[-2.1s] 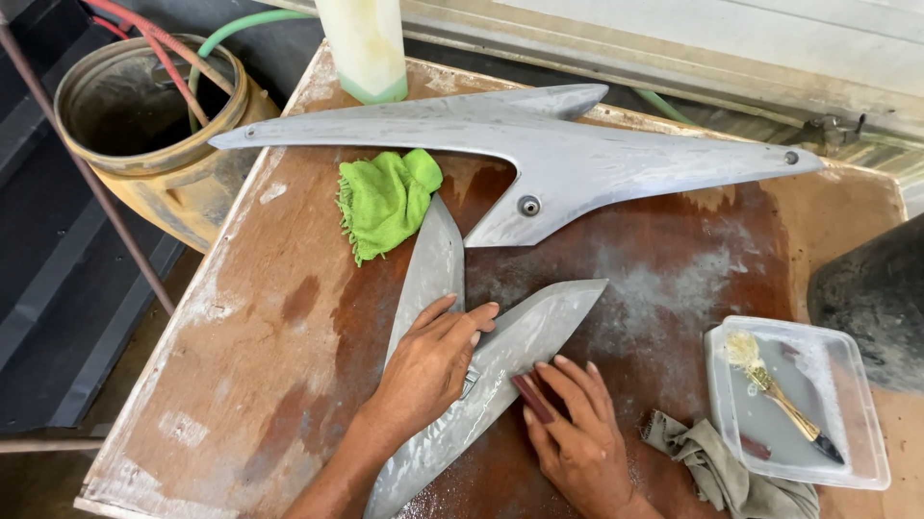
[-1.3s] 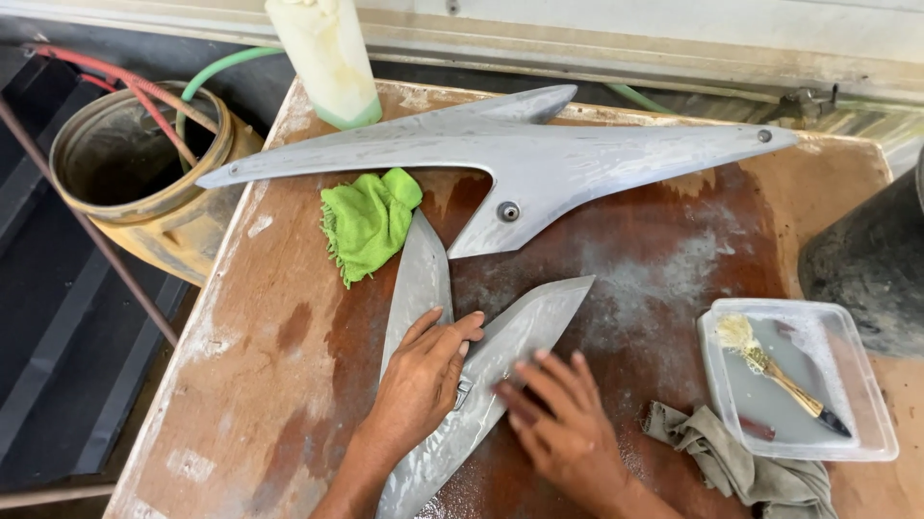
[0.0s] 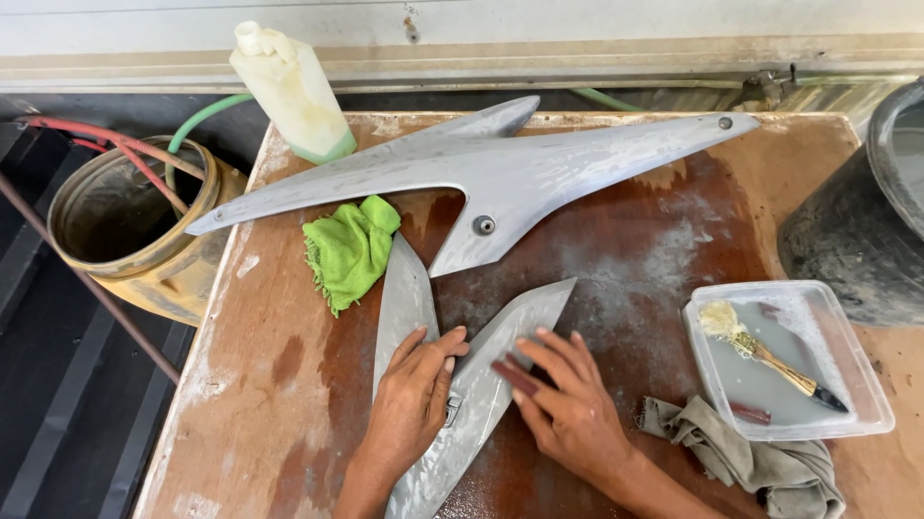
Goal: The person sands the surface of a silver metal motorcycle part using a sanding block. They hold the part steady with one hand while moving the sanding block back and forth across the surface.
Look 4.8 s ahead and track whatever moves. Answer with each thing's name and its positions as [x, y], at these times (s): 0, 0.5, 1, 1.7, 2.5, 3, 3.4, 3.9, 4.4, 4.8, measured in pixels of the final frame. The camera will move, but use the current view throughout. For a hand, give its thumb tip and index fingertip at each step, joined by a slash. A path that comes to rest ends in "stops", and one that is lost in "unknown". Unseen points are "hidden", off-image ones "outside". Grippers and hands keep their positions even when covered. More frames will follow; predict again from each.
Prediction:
dark red sanding block: [518, 381] [523, 360] [500, 391] [490, 380] [497, 366] [509, 370] [515, 364] [527, 336] [527, 332] [544, 313]
left hand: [452, 364]/[463, 333] [450, 365]/[461, 333] [448, 365]/[461, 334] [445, 367]/[457, 333] [446, 368]/[457, 331] [464, 377]/[472, 352] stops
right hand: [518, 393]/[506, 374] [523, 373]/[515, 360] [502, 402]/[492, 390] [494, 402]/[484, 382] [501, 381]/[493, 377] [512, 391]/[500, 370] [520, 378]/[509, 365] [525, 352]/[518, 341] [528, 346]/[521, 343] [538, 333]/[535, 327]

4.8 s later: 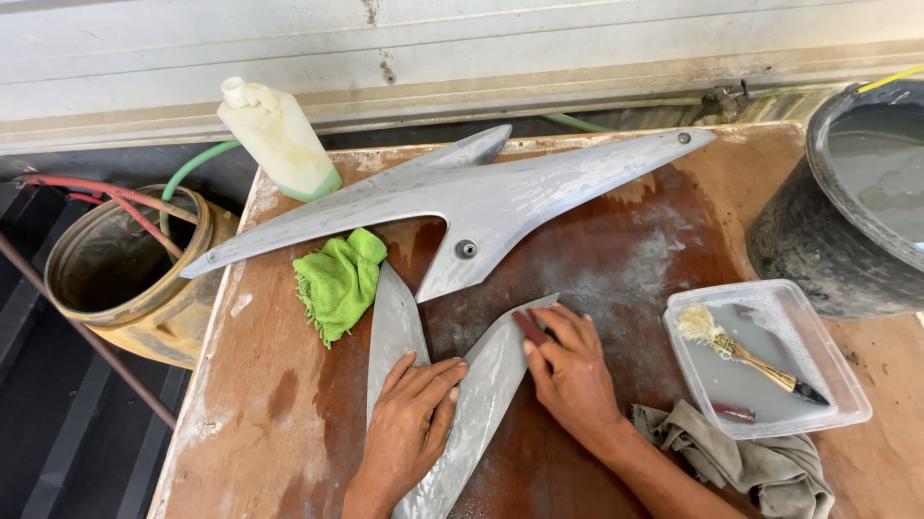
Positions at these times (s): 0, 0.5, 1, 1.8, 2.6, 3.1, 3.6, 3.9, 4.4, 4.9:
dark red sanding block: [533, 330] [541, 338] [548, 335] [559, 323] [534, 351] [524, 375] [519, 384] [517, 405] [500, 469] [499, 471]
left hand: [452, 395]/[463, 372] [453, 395]/[462, 372] [453, 395]/[463, 372] [453, 394]/[463, 371] [476, 413]/[475, 374] [461, 402]/[471, 373] [453, 402]/[469, 372] [447, 407]/[466, 373] stops
right hand: [528, 350]/[525, 344] [538, 358]/[539, 371] [550, 354]/[544, 357] [558, 340]/[554, 334] [534, 369]/[527, 366] [527, 388]/[513, 373] [521, 405]/[510, 389] [519, 425]/[505, 410] [503, 483]/[485, 463] [504, 481]/[486, 465]

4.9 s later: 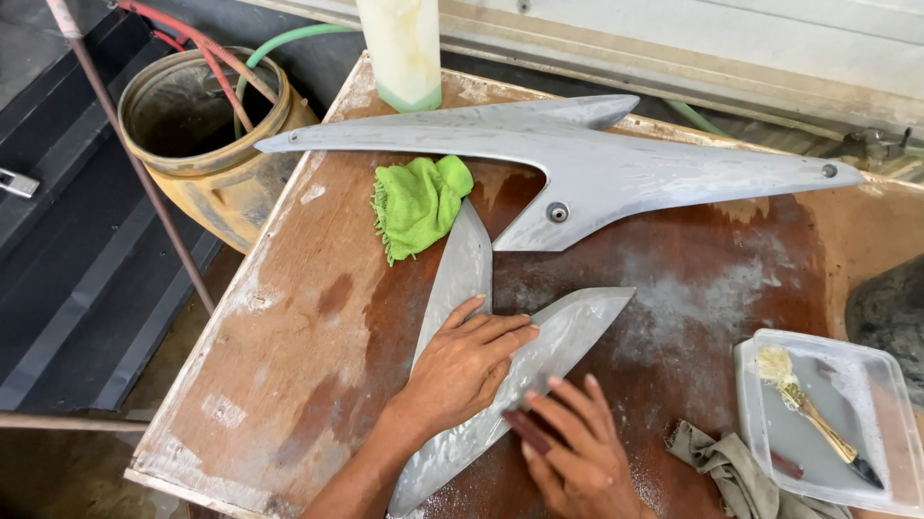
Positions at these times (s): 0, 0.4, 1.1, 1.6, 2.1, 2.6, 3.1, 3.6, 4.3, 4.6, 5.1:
dark red sanding block: [528, 431] [536, 416] [525, 415] [567, 359] [570, 351] [559, 363] [555, 357] [572, 331] [619, 300] [620, 299] [588, 325]
right hand: [530, 441]/[518, 421] [532, 431]/[528, 417] [524, 426]/[514, 414] [561, 378]/[554, 356] [564, 370]/[557, 352] [557, 380]/[546, 366] [553, 378]/[544, 360] [566, 349]/[560, 329] [611, 319]/[606, 317] [614, 317]/[609, 312] [585, 345]/[576, 347]

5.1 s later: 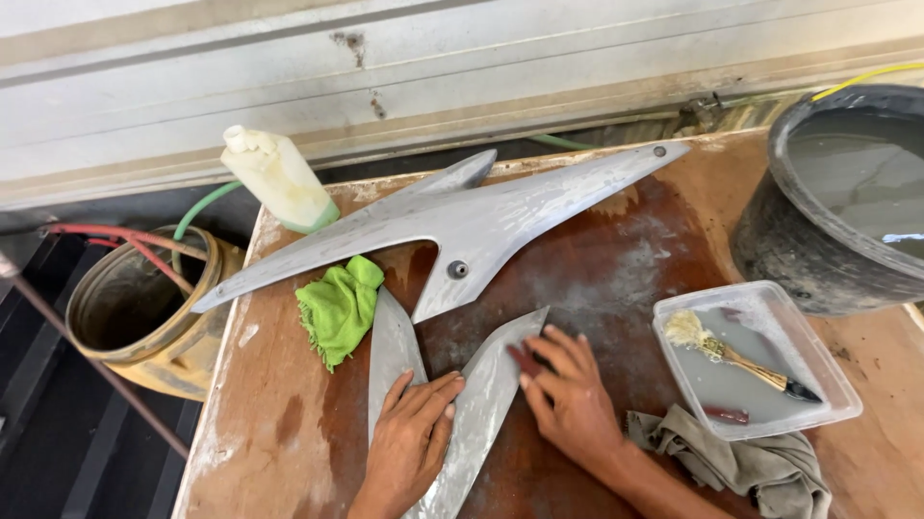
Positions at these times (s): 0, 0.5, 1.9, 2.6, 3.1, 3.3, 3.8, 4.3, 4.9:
dark red sanding block: [525, 362] [496, 454] [480, 488] [483, 493] [489, 470] [482, 490] [483, 487] [489, 475] [496, 496]
V-shaped silver motorcycle panel: [436, 435] [435, 448] stops
left hand: [450, 412]/[460, 386] [441, 415]/[457, 377] [435, 427]/[454, 389] stops
right hand: [528, 381]/[523, 386] [501, 472]/[491, 462] [478, 497]/[463, 479] [486, 508]/[470, 490] [490, 485]/[476, 467] [484, 507]/[468, 487] [489, 503]/[471, 482] [492, 498]/[482, 480] [502, 510]/[482, 486]

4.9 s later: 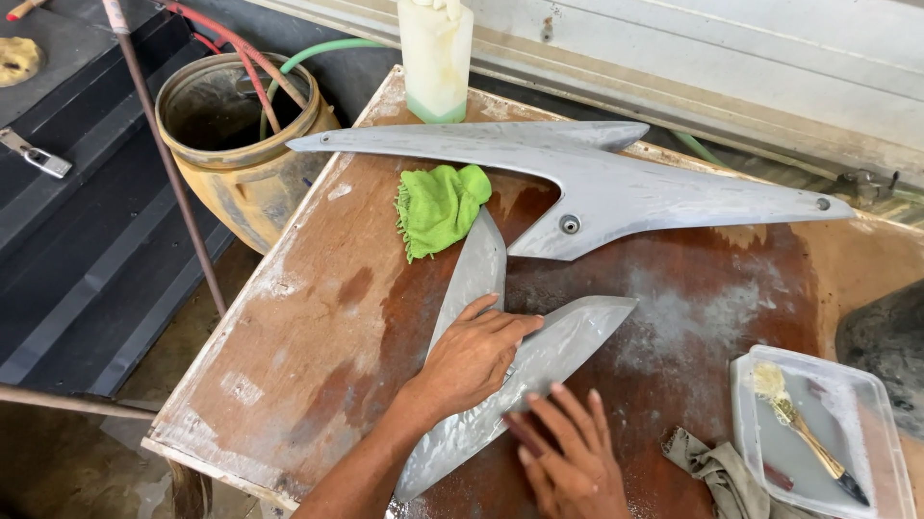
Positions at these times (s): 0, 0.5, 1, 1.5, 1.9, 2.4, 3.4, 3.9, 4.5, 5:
dark red sanding block: [527, 435] [530, 425] [523, 416] [530, 404] [538, 393] [535, 390] [551, 367] [544, 364] [539, 378] [568, 356]
left hand: [505, 346]/[536, 323] [501, 347]/[535, 320] [494, 337]/[525, 310] [498, 338]/[525, 309] [496, 340]/[524, 309] [498, 338]/[523, 309] [499, 338]/[525, 307] [497, 341]/[524, 308] [506, 340]/[529, 316] [547, 367]/[556, 322]
right hand: [527, 449]/[517, 421] [528, 440]/[520, 415] [525, 433]/[516, 413] [533, 420]/[518, 394] [537, 412]/[529, 385] [533, 410]/[527, 386] [544, 390]/[539, 379] [539, 384]/[533, 368] [540, 396]/[527, 371] [562, 379]/[555, 356]

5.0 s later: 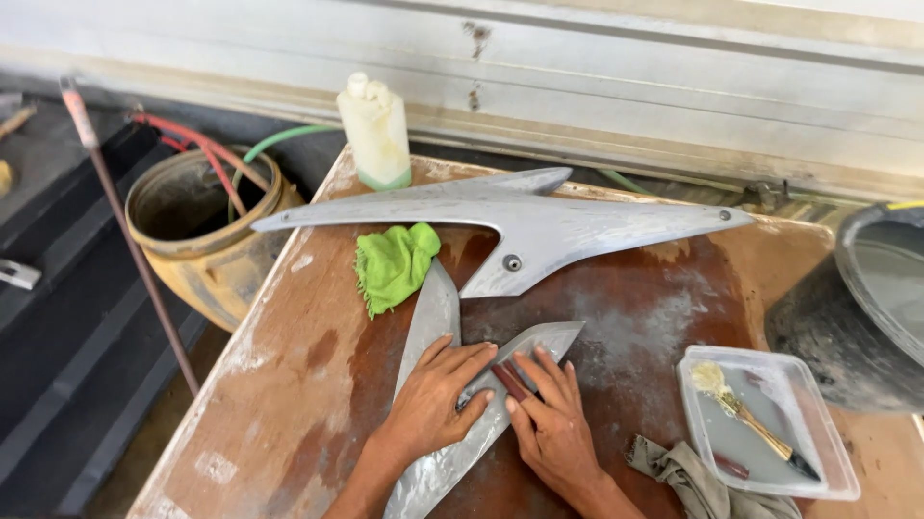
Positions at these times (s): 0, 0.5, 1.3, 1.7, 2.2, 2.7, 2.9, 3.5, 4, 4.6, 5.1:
dark red sanding block: [513, 382] [623, 351] [733, 417] [725, 411] [640, 398] [459, 449] [453, 457] [475, 431] [494, 392] [482, 415] [488, 400]
V-shaped silver motorcycle panel: [455, 405] [445, 401] [445, 401] [445, 401] [445, 401] [446, 410] [441, 413] [473, 381] [476, 357] stops
left hand: [488, 394]/[492, 352] [553, 399]/[564, 370] [716, 438]/[700, 417] [707, 434]/[697, 424] [539, 379]/[554, 355] [471, 395]/[476, 367] [485, 392]/[472, 364] [504, 359]/[490, 330] [498, 318]/[497, 298] [482, 329]/[474, 321] [484, 327]/[477, 325]
right hand: [509, 405]/[502, 385] [625, 374]/[618, 363] [728, 434]/[726, 431] [724, 432]/[726, 426] [638, 422]/[646, 409] [462, 469]/[452, 442] [456, 478]/[443, 452] [479, 452]/[468, 426] [492, 409]/[483, 388] [485, 431]/[475, 413] [487, 415]/[481, 398]

